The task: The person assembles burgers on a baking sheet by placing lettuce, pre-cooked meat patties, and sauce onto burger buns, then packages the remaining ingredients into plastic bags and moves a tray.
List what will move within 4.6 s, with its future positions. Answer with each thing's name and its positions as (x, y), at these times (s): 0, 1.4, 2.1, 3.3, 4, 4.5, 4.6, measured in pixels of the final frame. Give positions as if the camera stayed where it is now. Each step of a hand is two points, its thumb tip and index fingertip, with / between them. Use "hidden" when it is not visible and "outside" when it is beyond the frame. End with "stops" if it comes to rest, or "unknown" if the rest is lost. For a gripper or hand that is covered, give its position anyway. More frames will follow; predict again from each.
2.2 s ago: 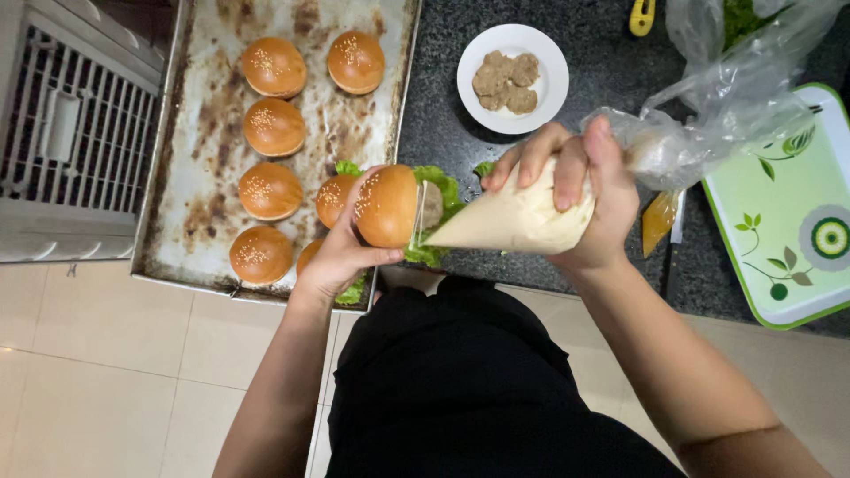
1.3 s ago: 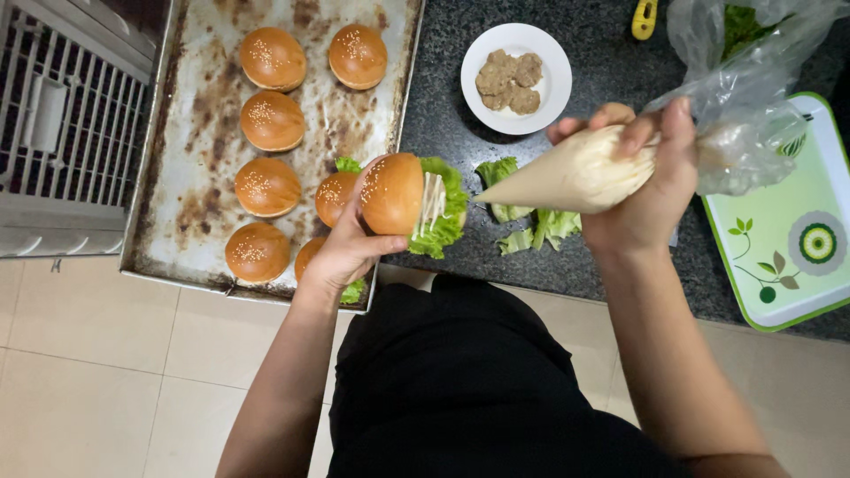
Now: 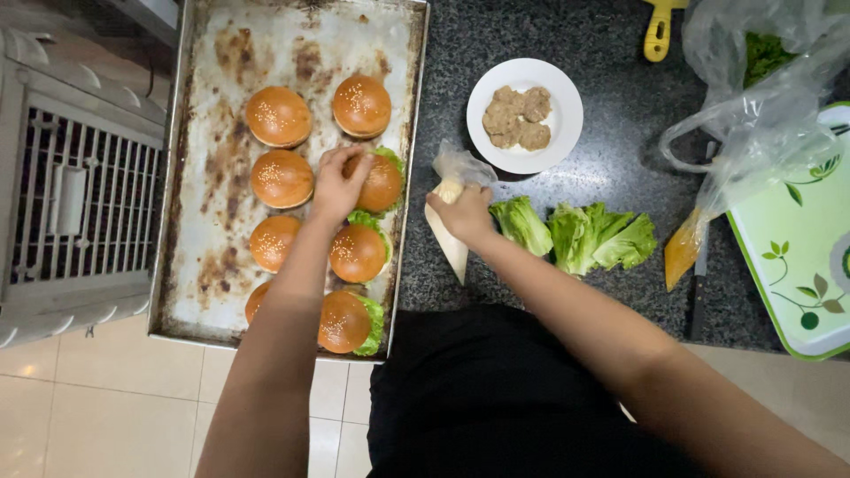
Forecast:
sesame burger bun: (361, 105) (361, 105) (361, 105) (375, 113) (429, 161) (513, 251) (515, 263)
piping bag of white sauce: (449, 223) (482, 211) stops
lettuce leaf: (618, 239) (618, 239) (596, 221) (530, 222) (551, 229) stops
left hand: (370, 156)/(360, 146) (461, 179)/(459, 149) (541, 229)/(541, 204) (370, 134)/(393, 71) (429, 132)/(425, 128) (517, 306)/(492, 207) (524, 330)/(543, 215)
right hand: (430, 199)/(470, 184) (626, 226)/(644, 211) (621, 191)/(620, 191) (537, 227)/(542, 221) (513, 218)/(525, 179) (559, 228)/(524, 227) (560, 234)/(525, 236)

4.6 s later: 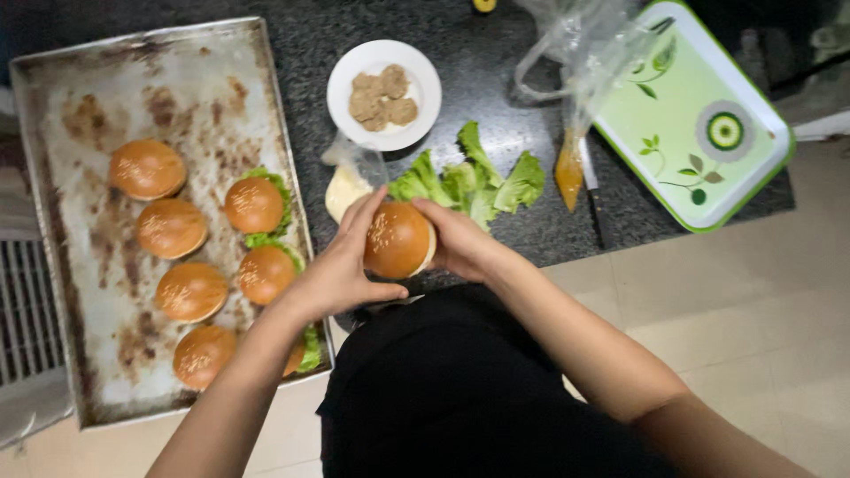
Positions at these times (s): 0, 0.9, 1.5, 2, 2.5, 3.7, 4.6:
sesame burger bun: (397, 239) (388, 257) (382, 267) (374, 274) (370, 272) (373, 270) (343, 267)
piping bag of yellow sauce: (570, 167) (567, 143) (468, 217) (430, 224) (448, 246) (548, 188) (548, 188)
lettuce leaf: (418, 181) (418, 181) (418, 181) (418, 181) (418, 181) (418, 181) (381, 225)
left hand: (406, 295)/(383, 183) (398, 288)/(373, 220) (395, 310)/(367, 224) (389, 317)/(358, 228) (388, 312)/(354, 226) (392, 303)/(348, 234) (387, 294)/(329, 231)
right hand: (421, 198)/(397, 211) (581, 115)/(563, 119) (522, 118)/(510, 188) (474, 130)/(463, 201) (483, 149)/(477, 213) (459, 226)/(469, 221) (395, 286)/(382, 263)

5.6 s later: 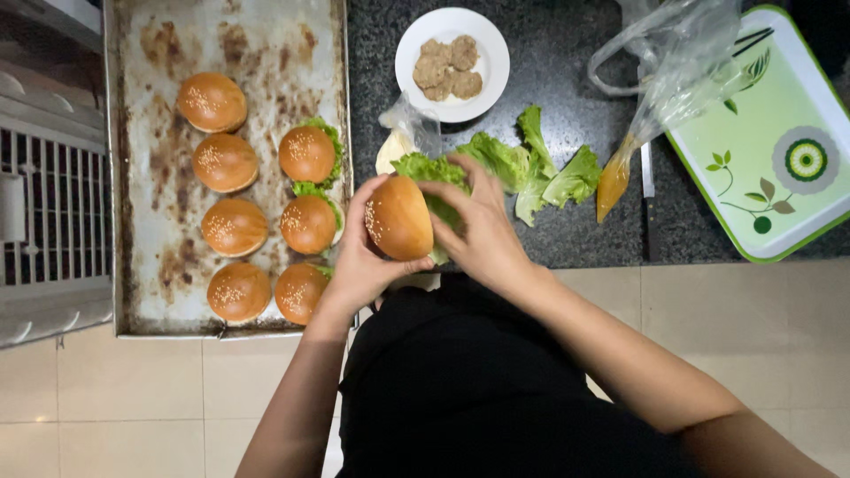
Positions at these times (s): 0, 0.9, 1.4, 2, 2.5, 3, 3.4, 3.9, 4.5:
sesame burger bun: (398, 216) (378, 172) (373, 168) (375, 171) (382, 170) (348, 182) (328, 197) (341, 207) (361, 225)
piping bag of white sauce: (397, 146) (397, 146) (397, 146) (397, 146) (397, 146) (397, 146) (399, 173) (507, 128) (456, 214)
lettuce leaf: (433, 179) (407, 146) (400, 143) (403, 150) (407, 155) (373, 162) (355, 180) (371, 202) (391, 220)
cooked meat patty: (432, 69) (432, 69) (429, 61) hidden hidden hidden (351, 186) (368, 199) (377, 208)
left hand: (433, 266)/(382, 178) (407, 203)/(353, 142) (402, 198)/(347, 138) (410, 208)/(356, 134) (358, 172)/(356, 130) (369, 220)/(335, 153) (344, 233)/(311, 170) (353, 247)/(327, 176) (375, 277)/(356, 191)
right hand: (430, 219)/(421, 185) (421, 86)/(450, 56) (422, 65)/(435, 62) (402, 160)/(412, 148) (439, 129)/(422, 133) (402, 167)/(424, 154) (378, 168)/(416, 140) (569, 62)/(514, 85) (525, 120)/(491, 193)

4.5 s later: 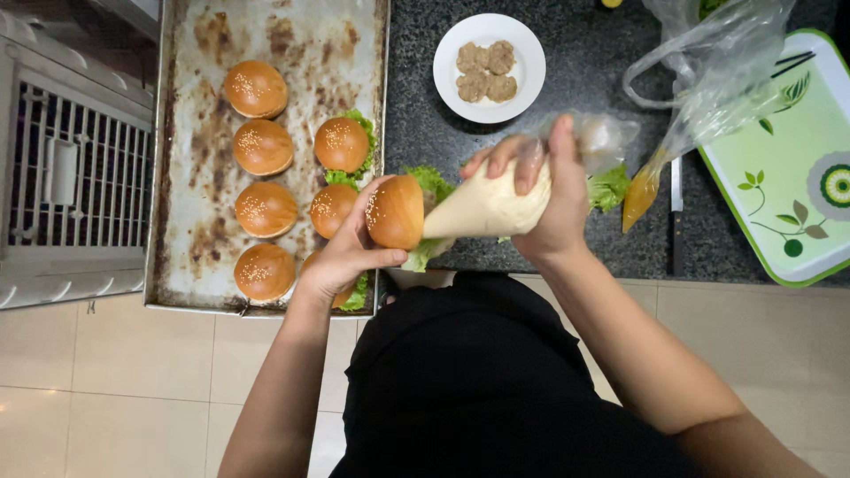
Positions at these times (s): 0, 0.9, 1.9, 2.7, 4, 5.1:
sesame burger bun: (394, 211) (392, 217) (354, 113) (360, 74) (343, 71) (343, 71)
piping bag of white sauce: (498, 202) (524, 192) (541, 129) (442, 159) (424, 149) (424, 149)
lettuce leaf: (429, 206) (428, 215) (378, 106) (378, 57) (364, 61) (364, 61)
lettuce leaf: (537, 165) (537, 165) (537, 165) (537, 165) (537, 165) (540, 143)
cooked meat patty: (411, 196) (423, 211) hidden hidden hidden hidden
left hand: (405, 262)/(392, 178) (402, 266)/(387, 180) (323, 116)/(338, 86) (352, 67)/(336, 49) (346, 230)/(310, 197) (323, 229)/(305, 205)
right hand: (575, 115)/(533, 185) (610, 117)/(567, 187) (595, 90)/(545, 93) (432, 121)/(439, 128) (482, 168)/(480, 159) (533, 166)/(549, 161)

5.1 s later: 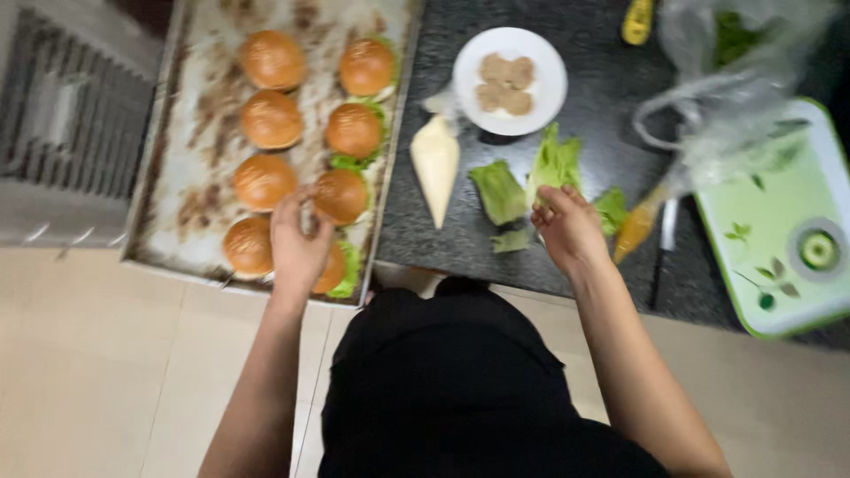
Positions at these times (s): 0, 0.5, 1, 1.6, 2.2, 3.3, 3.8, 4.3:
sesame burger bun: (248, 247) (251, 245) (258, 250) (261, 232) (478, 237) (470, 233) (461, 233) (460, 228)
piping bag of yellow sauce: (637, 223) (637, 223) (637, 223) (637, 223) (641, 235) (561, 225) (537, 230) (563, 218)
lettuce leaf: (552, 170) (429, 214) (404, 225) (413, 229) stops
left hand: (328, 220)/(315, 193) (275, 263)/(248, 215) (284, 276)/(235, 226) (284, 245)/(232, 215) (467, 236)/(463, 212) (459, 236)/(448, 205) (460, 239)/(443, 206) (452, 236)/(439, 203)
right hand: (543, 191)/(558, 189) (429, 235)/(442, 208) (417, 246)/(426, 215) (411, 235)/(413, 215) (653, 207)/(679, 207) (606, 168)/(572, 232) (567, 179)/(546, 239) (595, 165)/(574, 222)

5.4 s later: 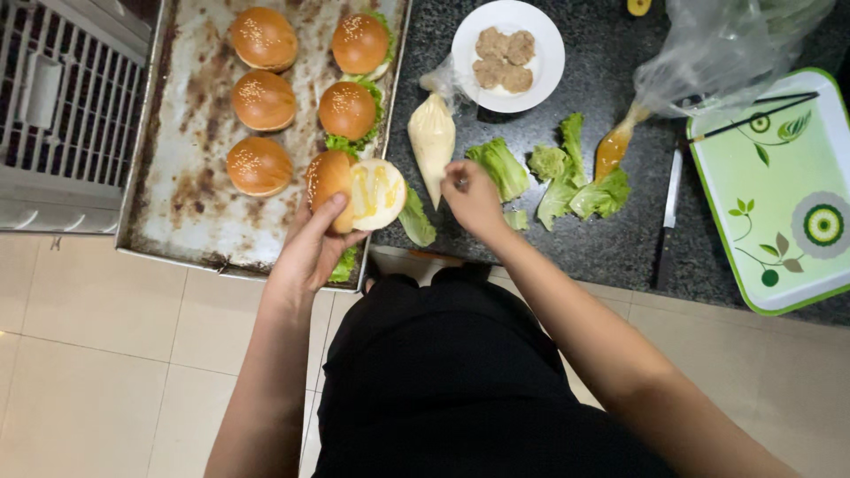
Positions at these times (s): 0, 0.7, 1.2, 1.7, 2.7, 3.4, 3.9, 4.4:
sesame burger bun: (353, 191) (353, 214) (384, 212) (440, 208) (410, 198) (408, 184) (410, 166) (404, 167)
lettuce leaf: (602, 195) (602, 195) (604, 198) (606, 200) (448, 209) (454, 182) (459, 155) (453, 154)
left hand: (339, 197)/(327, 172) (334, 219)/(325, 192) (368, 216)/(363, 186) (429, 210)/(422, 183) (413, 220)/(398, 169) (412, 202)/(396, 159) (413, 178)/(396, 145) (407, 178)/(393, 150)
right hand: (445, 182)/(449, 171) (453, 115)/(459, 114) (596, 181)/(610, 176) (619, 198)/(621, 207) (463, 196)/(476, 171) (497, 151)/(501, 133) (495, 83)/(515, 59) (492, 78)/(502, 66)

